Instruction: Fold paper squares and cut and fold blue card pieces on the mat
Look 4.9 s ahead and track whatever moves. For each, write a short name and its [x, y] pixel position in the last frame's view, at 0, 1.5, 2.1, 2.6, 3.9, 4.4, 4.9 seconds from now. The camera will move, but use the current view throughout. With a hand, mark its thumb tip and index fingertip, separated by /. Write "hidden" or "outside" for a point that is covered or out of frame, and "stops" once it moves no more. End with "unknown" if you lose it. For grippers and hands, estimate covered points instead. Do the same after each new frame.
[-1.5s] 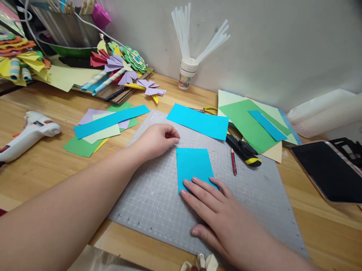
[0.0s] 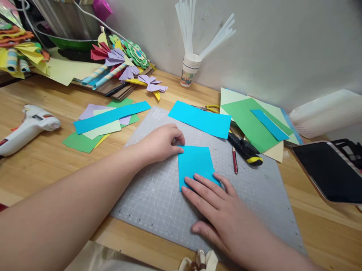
left hand: [182, 150]/[182, 146] [178, 144]/[180, 143] [189, 163]/[181, 151] [188, 154]/[183, 151] stops

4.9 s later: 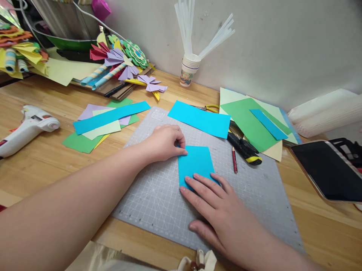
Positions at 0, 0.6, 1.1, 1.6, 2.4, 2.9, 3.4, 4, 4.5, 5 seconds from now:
left hand: [186, 153]/[182, 150] [183, 142]/[182, 143] [183, 141]/[182, 143] [182, 141]/[182, 143] [181, 145]/[183, 145] [180, 144]/[183, 145] [180, 145]/[183, 145] [182, 149]/[183, 144] [185, 158]/[183, 145] [185, 157]/[183, 144]

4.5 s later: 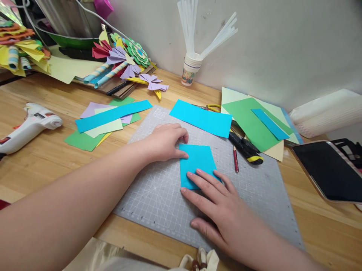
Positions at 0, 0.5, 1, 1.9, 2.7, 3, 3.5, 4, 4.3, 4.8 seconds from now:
blue card sheet: [199, 167] [201, 161] [198, 157] [200, 167] [199, 167] [199, 167] [198, 167] [198, 167] [203, 163] [203, 160]
left hand: [187, 157]/[185, 144] [187, 155]/[185, 143] [185, 152]/[184, 143] [186, 154]/[185, 142] [186, 154]/[184, 142] [186, 154]/[185, 142] [186, 154]/[185, 142] [190, 150]/[187, 142] [202, 187]/[203, 173] [202, 183]/[203, 177]
right hand: [195, 216]/[182, 193] [186, 216]/[186, 184] [187, 181]/[179, 169] [187, 212]/[182, 190] [225, 208]/[212, 189] [228, 205]/[213, 189] [230, 206]/[215, 188] [244, 165]/[234, 154] [249, 155]/[238, 147] [245, 160]/[234, 153]

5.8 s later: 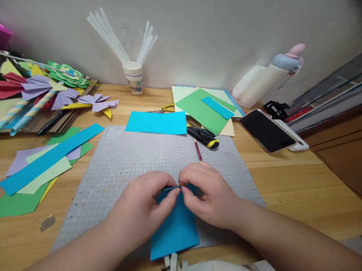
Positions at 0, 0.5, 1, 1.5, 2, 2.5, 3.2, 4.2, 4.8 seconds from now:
blue card sheet: [174, 222] [177, 215] [175, 189] [173, 219] [180, 191] [180, 174] [186, 174] [175, 179] [177, 178]
left hand: [174, 190]/[175, 195] [173, 187]/[174, 193] [166, 170]/[161, 179] [167, 185]/[170, 190] [151, 172]/[151, 178] [168, 169]/[162, 179] [165, 175]/[157, 180] [172, 170]/[174, 164] [171, 172]/[175, 158]
right hand: [185, 189]/[184, 193] [191, 184]/[189, 189] [196, 159]/[195, 161] [176, 186]/[179, 193] [188, 165]/[192, 170] [193, 152]/[193, 154] [201, 147]/[199, 166] [185, 169]/[177, 161] [184, 168]/[174, 160]

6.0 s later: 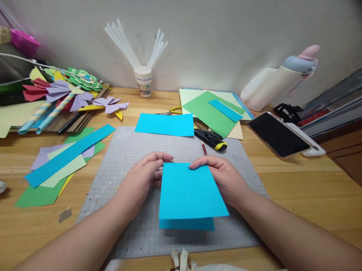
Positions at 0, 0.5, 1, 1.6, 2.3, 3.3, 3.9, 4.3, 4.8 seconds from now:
blue card sheet: [189, 193] [182, 202] [181, 210] [175, 186] [179, 221] [188, 188] [183, 188] [171, 173] [174, 175]
left hand: [169, 162]/[173, 161] [185, 177]/[178, 183] [184, 183]/[181, 188] [175, 165]/[164, 171] [179, 188]/[180, 195] [175, 167]/[172, 152] [183, 184]/[179, 157] [141, 156]/[142, 142] [160, 168]/[167, 157]
right hand: [196, 168]/[192, 169] [197, 166]/[192, 170] [187, 183]/[188, 188] [202, 160]/[203, 167] [183, 189]/[187, 195] [198, 157]/[199, 165] [202, 179]/[204, 185] [201, 162]/[205, 165] [202, 159]/[203, 157]

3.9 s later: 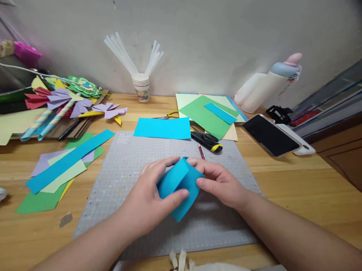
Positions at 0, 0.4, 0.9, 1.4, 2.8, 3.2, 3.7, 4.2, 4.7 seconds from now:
blue card sheet: [181, 188] [170, 175] [172, 177] [173, 180] [171, 177] [195, 186] [197, 200] [179, 204] [155, 209]
small blue card piece: hidden hidden hidden hidden hidden [149, 177] [147, 176] [143, 153] [137, 160]
left hand: [181, 185]/[177, 159] [141, 159]/[141, 146] [159, 170]/[166, 160] [159, 170]/[166, 158] unknown
right hand: [198, 179]/[200, 185] [198, 163]/[202, 166] [199, 160]/[200, 159] [201, 164]/[199, 163] [201, 183]/[204, 178] [212, 191]/[214, 186] [217, 196]/[207, 189] [193, 180]/[179, 166] [188, 158]/[185, 154]

